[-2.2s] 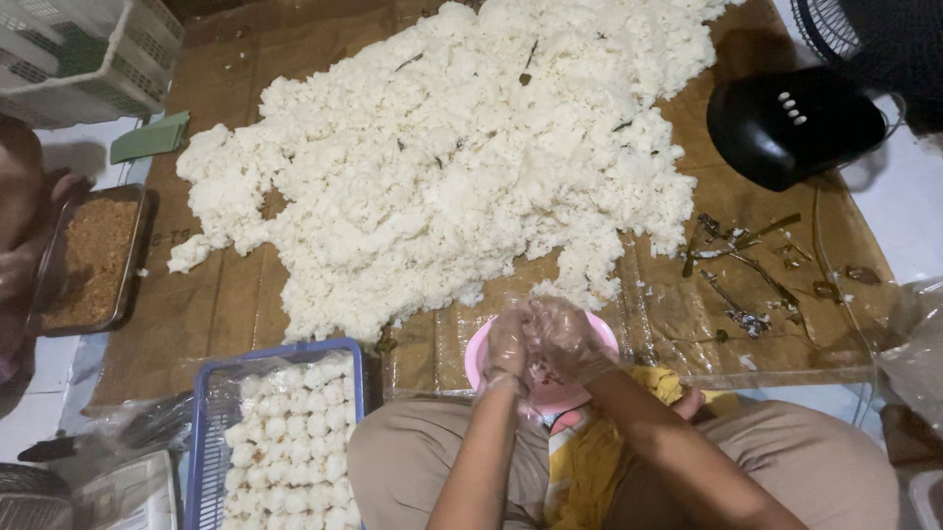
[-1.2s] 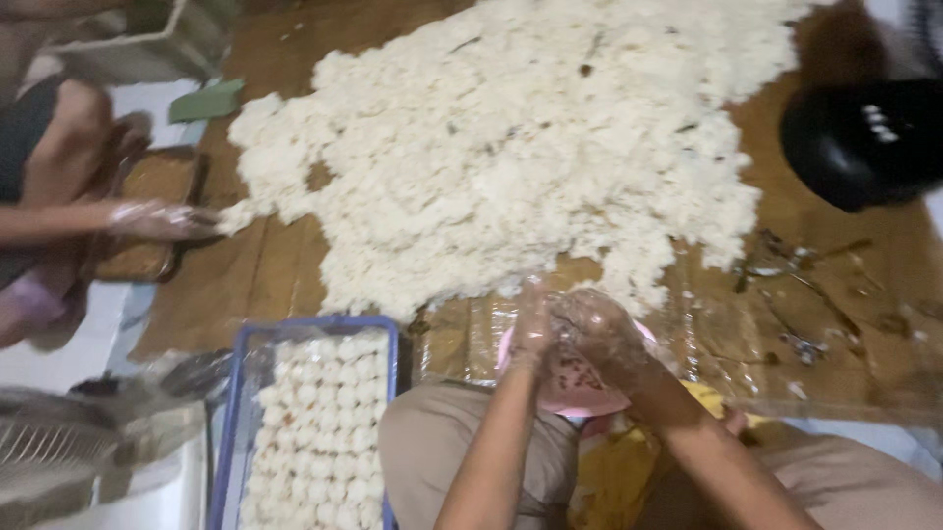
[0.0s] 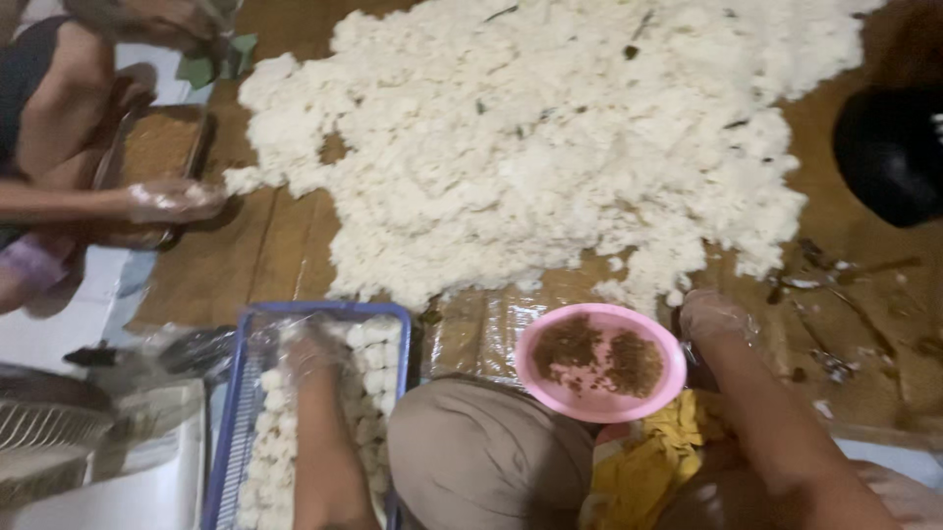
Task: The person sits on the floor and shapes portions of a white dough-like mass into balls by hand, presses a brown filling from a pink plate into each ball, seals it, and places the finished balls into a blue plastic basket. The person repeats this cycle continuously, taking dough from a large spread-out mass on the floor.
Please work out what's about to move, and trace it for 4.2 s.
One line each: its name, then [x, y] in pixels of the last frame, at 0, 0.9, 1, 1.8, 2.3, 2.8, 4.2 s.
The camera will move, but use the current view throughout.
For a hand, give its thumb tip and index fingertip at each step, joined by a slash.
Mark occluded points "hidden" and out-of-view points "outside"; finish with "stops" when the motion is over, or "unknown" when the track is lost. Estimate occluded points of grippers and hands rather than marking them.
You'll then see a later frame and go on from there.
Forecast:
white rice ball: hidden [543, 317] [552, 320] [570, 315] [568, 320] [567, 301] hidden
left hand: [337, 339]/[310, 325] [536, 296]/[542, 297] [546, 304]/[540, 295] [546, 297]/[564, 288] [549, 291]/[574, 291] [538, 282]/[562, 286] [420, 276]/[410, 271]
right hand: [683, 308]/[683, 295] [569, 342]/[565, 319] [582, 356]/[578, 335] [601, 314]/[594, 308] [565, 327]/[564, 311] [560, 307]/[564, 284] [596, 301]/[593, 292]

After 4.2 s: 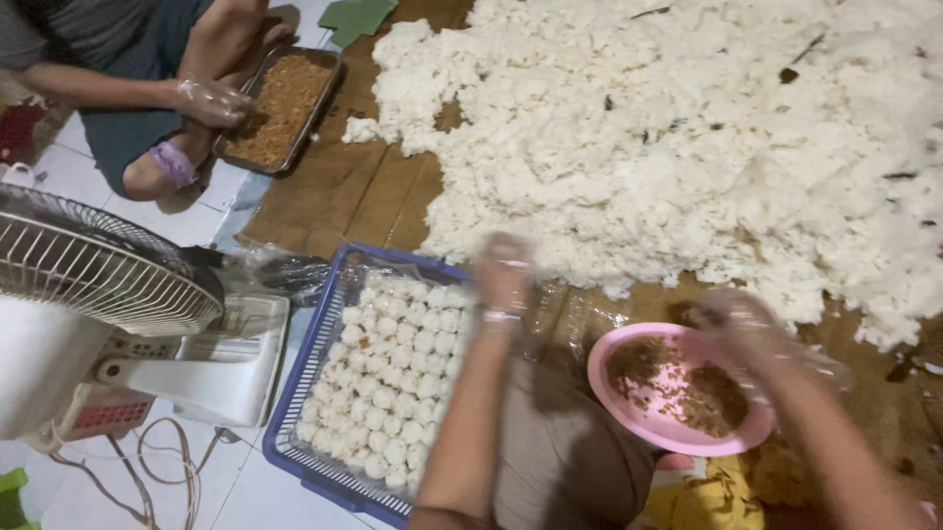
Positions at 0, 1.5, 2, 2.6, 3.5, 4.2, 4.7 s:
white rice ball: hidden hidden hidden [632, 331] [644, 338] [637, 351] [634, 325]
left hand: [520, 258]/[511, 251] [631, 307]/[630, 296] [634, 308]/[637, 293] [623, 304]/[634, 306] [650, 339]/[657, 312] [635, 303]/[651, 325] [626, 291]/[641, 310]
right hand: [701, 332]/[698, 322] [784, 344]/[790, 326] [747, 341]/[742, 342] [631, 364]/[651, 337] [671, 348]/[666, 345] [637, 354]/[640, 321] [644, 329]/[652, 301]

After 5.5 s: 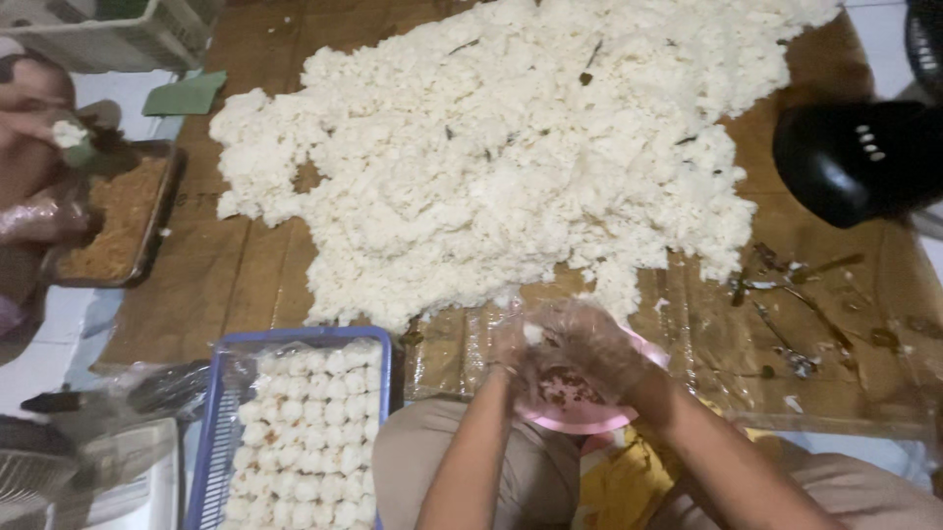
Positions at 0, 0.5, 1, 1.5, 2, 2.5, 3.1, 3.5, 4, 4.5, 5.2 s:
white rice ball: [533, 334] [524, 333] [263, 355] hidden hidden hidden hidden hidden hidden hidden hidden
white rice ball: hidden hidden hidden hidden hidden hidden [595, 300] [530, 336] [531, 326] [543, 331] [542, 321]
left hand: [523, 305]/[525, 305] [519, 307]/[514, 302] [270, 338]/[267, 348] [299, 361]/[285, 368] [494, 295]/[497, 287] [519, 309]/[516, 301] [524, 308]/[542, 302] [516, 305]/[536, 308] [536, 317]/[533, 310] [520, 308]/[537, 307] [522, 306]/[546, 316]
right hand: [538, 343]/[526, 317] [532, 344]/[520, 320] [651, 299]/[641, 289] [689, 297]/[686, 284] [640, 321]/[633, 295] [627, 283]/[623, 260] [583, 326]/[577, 310] [538, 353]/[533, 337] [578, 381]/[570, 353] [560, 327]/[546, 322] [536, 326]/[530, 310]

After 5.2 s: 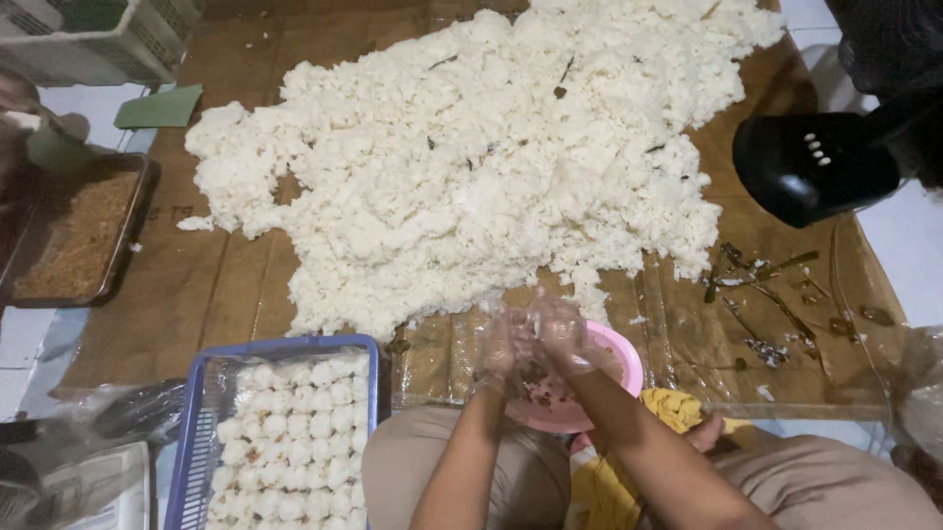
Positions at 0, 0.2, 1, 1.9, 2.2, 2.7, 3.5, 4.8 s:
white rice ball: [523, 324] [510, 324] [499, 324] [458, 324] [221, 378] hidden hidden hidden
left hand: [503, 311]/[526, 320] [492, 306]/[508, 306] [513, 315]/[517, 310] [446, 303]/[453, 299] [238, 349]/[230, 361] [317, 318]/[296, 316] [497, 341]/[494, 340] [514, 322]/[508, 324]
right hand: [518, 328]/[511, 313] [513, 333]/[506, 318] [527, 334]/[523, 307] [466, 338]/[463, 294] [608, 274]/[616, 245] [611, 325]/[591, 285] [623, 276]/[627, 264] [540, 343]/[543, 355]

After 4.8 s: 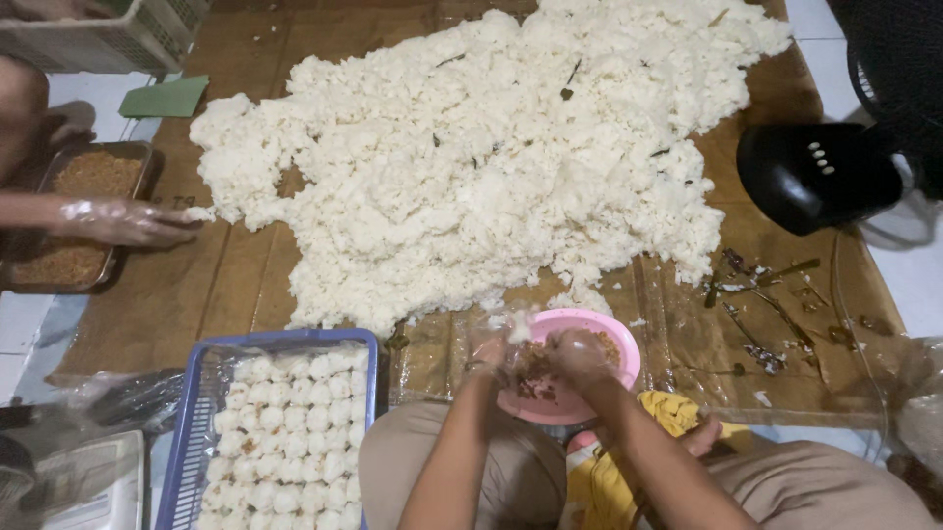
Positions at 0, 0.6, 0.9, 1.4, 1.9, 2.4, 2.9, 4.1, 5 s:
pink plate of brown filling: [566, 367] [566, 367] [566, 367] [566, 367] [566, 367] [566, 367] [566, 367] [545, 351] [537, 408]
white rice ball: [513, 327] [529, 346] [509, 339] [499, 308] hidden hidden hidden hidden hidden
left hand: [513, 319]/[507, 321] [511, 309]/[529, 310] [498, 310]/[522, 322] [489, 288]/[503, 302] [332, 301]/[315, 301] [268, 304]/[268, 289] [539, 376]/[590, 362] [535, 369]/[537, 364] [556, 386]/[555, 376]
right hand: [540, 341]/[542, 352] [532, 328]/[526, 320] [511, 346]/[505, 329] [510, 329]/[495, 300] [537, 303]/[523, 288] [638, 254]/[649, 232] [596, 318]/[597, 315] [629, 360]/[609, 359] [687, 355]/[610, 318]

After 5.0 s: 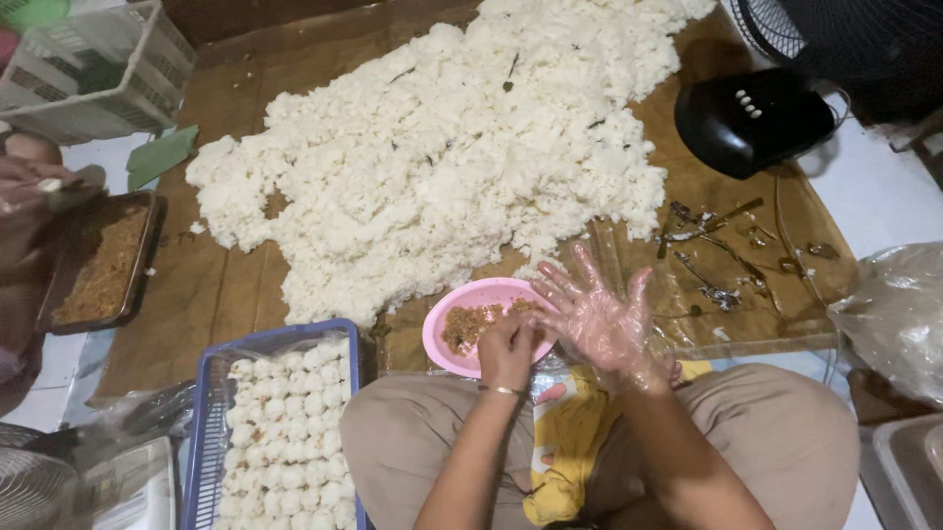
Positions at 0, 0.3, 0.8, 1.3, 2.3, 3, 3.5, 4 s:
pink plate of brown filling: [489, 327] [489, 327] [489, 327] [489, 327] [489, 327] [474, 297] [451, 322] [451, 322]
left hand: [526, 322]/[528, 316] [516, 323]/[514, 316] [509, 333]/[503, 329] [514, 329]/[509, 321] [467, 326]/[466, 320] [515, 331]/[511, 323] [549, 408]/[528, 389] [552, 424]/[548, 388]
right hand: [643, 272]/[572, 254] [644, 280]/[553, 275] [619, 297]/[529, 314] [590, 306]/[525, 324] [567, 377]/[533, 363] [539, 343]/[544, 344] [548, 361]/[573, 329] [560, 393]/[560, 374]

